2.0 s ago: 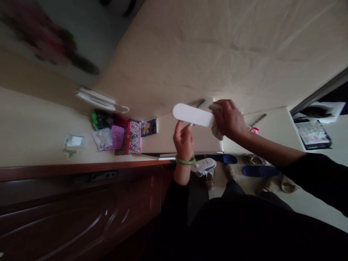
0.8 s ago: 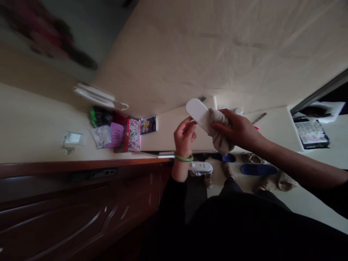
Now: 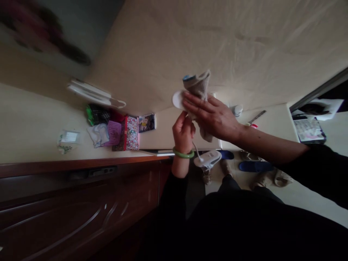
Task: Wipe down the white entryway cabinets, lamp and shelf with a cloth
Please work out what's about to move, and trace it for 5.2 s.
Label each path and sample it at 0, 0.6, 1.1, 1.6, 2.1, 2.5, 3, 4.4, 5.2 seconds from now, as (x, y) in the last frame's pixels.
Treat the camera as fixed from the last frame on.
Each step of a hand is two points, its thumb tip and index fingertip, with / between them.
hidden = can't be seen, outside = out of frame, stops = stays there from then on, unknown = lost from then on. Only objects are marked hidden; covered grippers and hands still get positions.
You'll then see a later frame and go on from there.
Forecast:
white gooseneck clip lamp: (181, 102) (212, 158) (219, 161) (202, 109) (202, 108) (182, 99) (148, 109) (203, 146) (183, 132)
grey cleaning cloth: (199, 91) (206, 68) (216, 81) (224, 124) (237, 129) (192, 123) hidden (222, 156) (233, 157)
left hand: (194, 112)/(195, 110) (209, 112)/(205, 123) (214, 117)/(213, 125) (203, 118)/(202, 111) (193, 114)/(191, 112) (199, 126)/(200, 113) (157, 112)/(148, 101) (211, 121)/(211, 122) (222, 137)/(222, 120)
right hand: (197, 117)/(180, 105) (189, 105)/(179, 81) (200, 102)/(186, 83) (220, 115)/(216, 107) (234, 97)/(226, 104) (187, 141)/(177, 115) unknown

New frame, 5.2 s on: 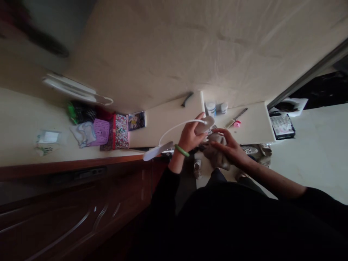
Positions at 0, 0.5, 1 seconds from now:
white gooseneck clip lamp: (171, 129) (177, 120) (170, 91)
grey cleaning cloth: (216, 151) (221, 139) (214, 140)
left hand: (207, 133)/(207, 116) (209, 136)/(220, 118) (203, 127)/(199, 116)
right hand: (211, 142)/(216, 132) (216, 124)/(214, 125) (217, 121)/(211, 127)

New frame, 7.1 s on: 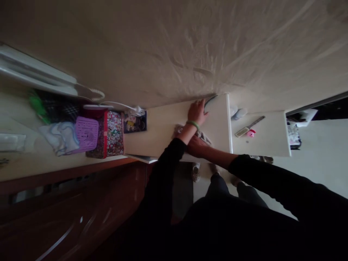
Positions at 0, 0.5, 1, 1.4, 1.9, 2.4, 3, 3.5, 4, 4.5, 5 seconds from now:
grey cleaning cloth: (198, 136) (187, 121) (223, 131) (253, 176) (279, 157) (279, 139) (286, 137) (282, 140) stops
dark curved hair clip: (210, 100) (180, 105) (204, 104) (207, 99) stops
small pink object: (251, 133) (251, 133) (251, 133) (251, 133) (251, 133) (252, 132) (260, 135) (311, 136) hidden hidden hidden
long-handled brush: (250, 126) (250, 126) (250, 126) (250, 126) (250, 126) (250, 126) (250, 126) (250, 126) (250, 126) (250, 126) (254, 140)
left hand: (205, 111)/(206, 103) (176, 112)/(177, 108) (196, 106)/(200, 102) (199, 101)/(199, 95) (273, 153)/(284, 155) (254, 136)/(256, 131) (263, 136)/(262, 132) (262, 139)/(262, 139) (243, 148)/(241, 143) (245, 148)/(242, 142) (257, 148)/(255, 146)
right hand: (185, 147)/(179, 145) (176, 122)/(172, 119) (216, 148)/(211, 143) (255, 179)/(250, 174) (282, 158)/(276, 152) (265, 144)/(267, 136) (274, 141)/(271, 136) (312, 127)/(316, 132) unknown

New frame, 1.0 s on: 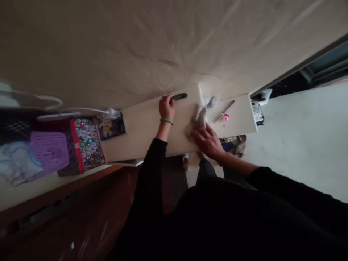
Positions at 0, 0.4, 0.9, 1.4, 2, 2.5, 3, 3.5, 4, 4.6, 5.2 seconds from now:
grey cleaning cloth: (200, 120) (232, 156) (249, 134) (248, 119) (252, 117) (250, 120) (250, 120) (250, 120) (250, 120) (251, 120) (235, 114)
small pink object: (226, 117) (226, 117) (226, 117) (227, 116) (235, 117) (270, 111) hidden hidden hidden hidden hidden
long-handled brush: (224, 111) (224, 111) (224, 111) (224, 111) (224, 111) (224, 111) (224, 111) (224, 111) (229, 124) (239, 127) (225, 141)
left hand: (172, 100)/(175, 96) (173, 95)/(172, 89) (243, 132)/(252, 132) (228, 120)/(229, 115) (235, 119)/(234, 115) (235, 121)/(235, 122) (222, 132)/(219, 128) (223, 132)/(220, 127) (232, 130)/(230, 129) (246, 134)/(243, 139) (231, 144)/(230, 148)
right hand: (197, 138)/(192, 134) (234, 158)/(229, 154) (251, 135)/(246, 131) (238, 126)/(238, 118) (244, 121)/(241, 117) (269, 104)/(272, 108) unknown

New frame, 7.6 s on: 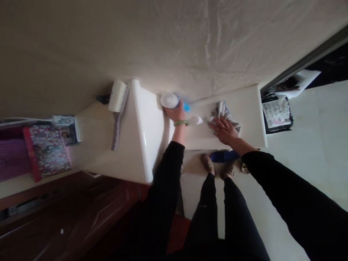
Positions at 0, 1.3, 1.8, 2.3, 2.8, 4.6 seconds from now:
grey cleaning cloth: (224, 119) (224, 120) (223, 128) (223, 130) (220, 140) (200, 183)
blue spray can with clear cap: (174, 102) (198, 139) (199, 135) (201, 137) (200, 136) (203, 146)
left hand: (181, 97)/(173, 99) (215, 142)/(192, 129) (214, 142)/(193, 129) (212, 139)/(193, 131) (209, 138)/(195, 131) (209, 137)/(198, 133)
right hand: (216, 133)/(210, 124) (218, 132)/(214, 124) (219, 131)/(214, 122) (222, 130)/(218, 124) (227, 136)/(215, 113) (190, 161)/(182, 151)

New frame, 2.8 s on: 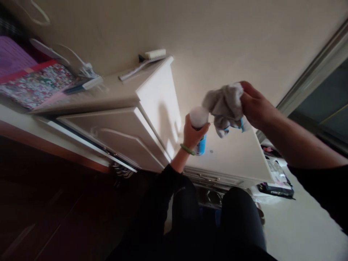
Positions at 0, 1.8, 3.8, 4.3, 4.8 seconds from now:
grey cleaning cloth: (225, 107) (199, 129) (194, 116) (204, 145) (213, 144)
blue spray can with clear cap: (200, 129) (198, 144) (198, 145) (200, 128) (199, 130)
left hand: (210, 122)/(197, 115) (209, 126)/(199, 119) (201, 140)/(197, 133) (206, 150)/(197, 135) (201, 148)/(197, 135)
right hand: (234, 93)/(223, 88) (185, 122)/(179, 120) (183, 125)/(197, 99) (191, 143)/(205, 127) (217, 132)/(211, 131)

